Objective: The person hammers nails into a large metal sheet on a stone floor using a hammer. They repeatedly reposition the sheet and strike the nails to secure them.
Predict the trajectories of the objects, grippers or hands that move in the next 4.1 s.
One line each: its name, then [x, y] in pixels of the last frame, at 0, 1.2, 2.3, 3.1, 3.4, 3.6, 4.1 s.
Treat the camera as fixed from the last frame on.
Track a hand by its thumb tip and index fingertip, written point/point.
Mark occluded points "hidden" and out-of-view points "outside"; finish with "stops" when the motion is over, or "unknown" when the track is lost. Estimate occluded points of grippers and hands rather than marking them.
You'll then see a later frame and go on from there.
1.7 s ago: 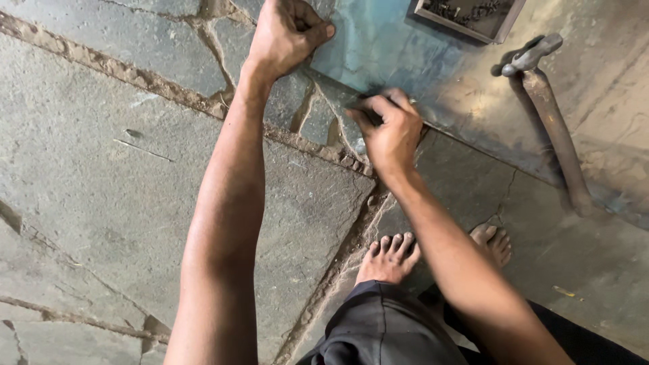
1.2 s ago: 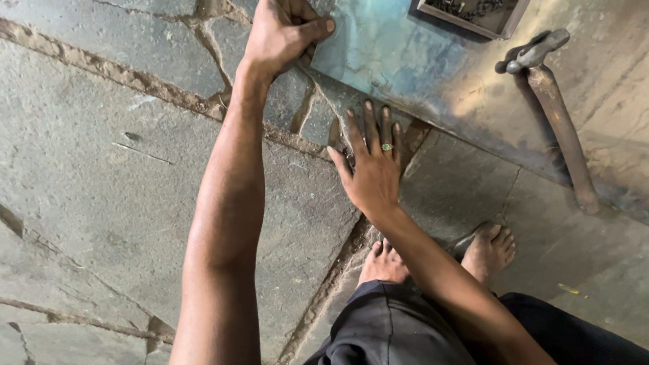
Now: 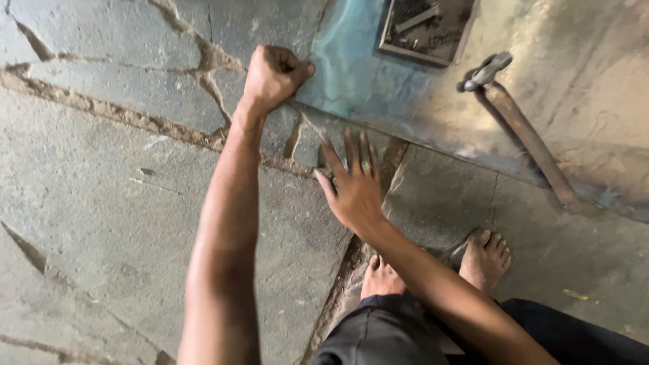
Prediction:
wooden-handled ball-peen hammer: [517, 124] [393, 152] [397, 142] [428, 156] [383, 154] [390, 155] [380, 152]
short steel punch: hidden [293, 81] [344, 103] [316, 94] [313, 93] [312, 93] [308, 97]
large blue-tinged metal sheet: [497, 91] [524, 95] stops
left hand: [310, 68]/[301, 71] [310, 83]/[307, 81] [341, 111]/[340, 98] [323, 95]/[316, 84] stops
right hand: [321, 172]/[335, 135] [401, 169]/[407, 170] [429, 188]/[428, 179] [429, 198]/[425, 189] [400, 174]/[409, 173] [403, 179]/[408, 174] [398, 173]/[404, 176]

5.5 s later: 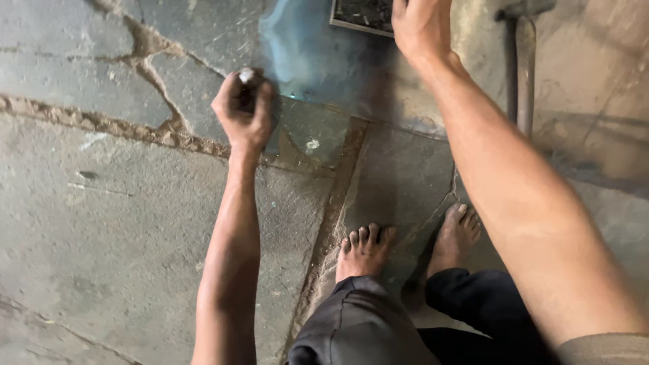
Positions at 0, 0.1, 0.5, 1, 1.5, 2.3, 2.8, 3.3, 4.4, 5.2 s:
wooden-handled ball-peen hammer: [525, 76] [525, 76] [525, 76] [525, 76] [525, 76] [525, 76] [525, 76] [525, 76] [525, 76] [435, 174]
short steel punch: [246, 81] [237, 85] [264, 105] [279, 104] [236, 79] hidden hidden hidden hidden [355, 99]
large blue-tinged metal sheet: [477, 71] [477, 71] [461, 94] [461, 97] [445, 95] [449, 101] [450, 95] [456, 103] [484, 99] [484, 99]
left hand: [261, 83]/[259, 76] [255, 92]/[254, 85] [284, 102]/[273, 95] [277, 74]/[279, 86] [252, 72]/[227, 50] [265, 41]/[235, 66] [262, 42]/[239, 68] [274, 49]/[255, 74] [247, 43]/[233, 69] [365, 109]/[364, 98]

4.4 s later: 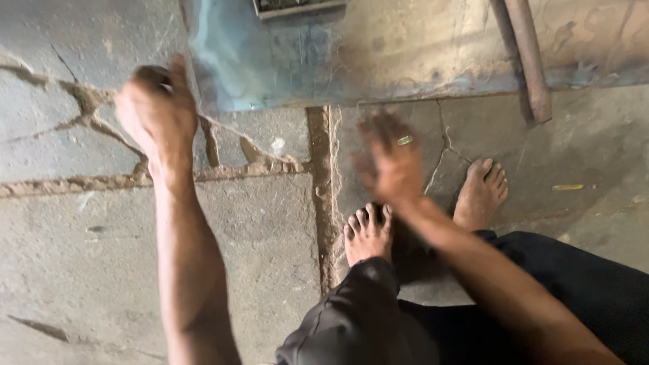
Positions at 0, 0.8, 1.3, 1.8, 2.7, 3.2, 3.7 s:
wooden-handled ball-peen hammer: [526, 39] [404, 141] [458, 137] [448, 177] [490, 75] [491, 68] [491, 68]
short steel punch: hidden [305, 79] [362, 97] [362, 101] [252, 124] [245, 126] [242, 126]
left hand: [176, 59]/[176, 90] [318, 86]/[316, 74] [356, 104]/[358, 92] [348, 109]/[357, 93] [271, 113]/[262, 104] [256, 114]/[246, 110] [253, 114]/[239, 110]
right hand: [361, 144]/[371, 114] [415, 172]/[421, 167] [468, 188]/[461, 194] [431, 191]/[436, 194] [472, 110]/[486, 107] outside outside

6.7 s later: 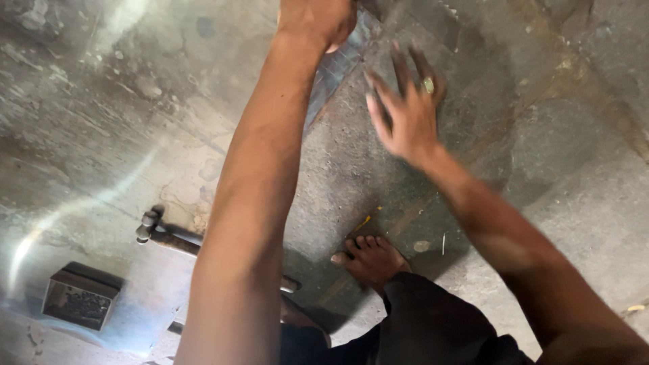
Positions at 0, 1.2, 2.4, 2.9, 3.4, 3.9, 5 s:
wooden-handled ball-peen hammer: [191, 246] [422, 97] [443, 100] [455, 101] [413, 139] outside hidden
short steel punch: hidden hidden [367, 19] [294, 33] hidden hidden hidden
small rectangular tray of nails: [80, 299] [80, 299] [80, 299] [80, 299] [80, 299] [102, 290] outside
left hand: [342, 0]/[340, 8] [339, 17]/[335, 14] [368, 31]/[365, 17] [311, 31]/[305, 12] [152, 291]/[165, 302] [131, 298]/[152, 302] outside
right hand: [361, 107]/[363, 77] [430, 119]/[437, 114] [458, 139]/[463, 130] [439, 129]/[442, 132] [420, 146]/[421, 159] outside outside

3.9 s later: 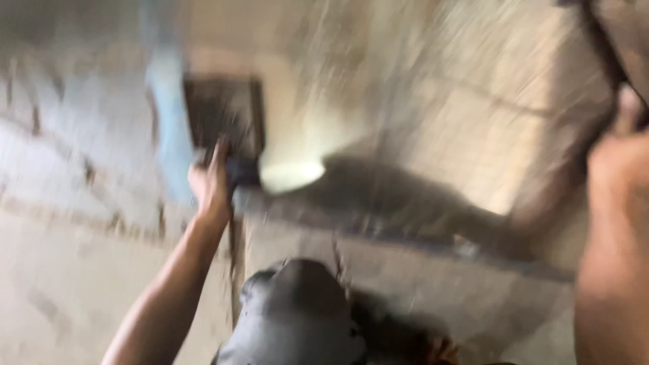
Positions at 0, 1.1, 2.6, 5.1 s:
small rectangular tray of nails: [223, 117] outside hidden hidden
left hand: [221, 143]/[225, 164] outside unknown
right hand: [628, 63]/outside outside unknown

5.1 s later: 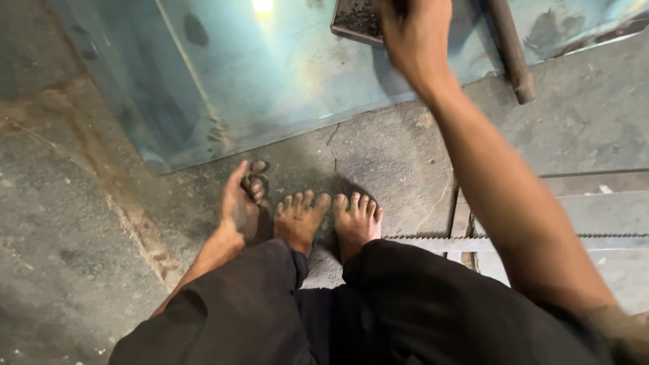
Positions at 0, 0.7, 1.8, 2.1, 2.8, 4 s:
wooden-handled ball-peen hammer: [506, 32] [506, 32] outside [426, 134] [470, 163] [408, 154]
short steel punch: [251, 182] [268, 171] [323, 74] [331, 57] [371, 111] [341, 98]
left hand: [247, 161]/[257, 162] [268, 149]/[265, 154] [329, 84]/[329, 69] [334, 64]/[333, 51] [366, 117]/[369, 104] [352, 103]/[347, 86]
right hand: [387, 25]/[391, 22] [363, 161]/[373, 132] [491, 11]/outside [437, 161]/[439, 163] [465, 213]/[457, 210] [422, 188]/[427, 193]

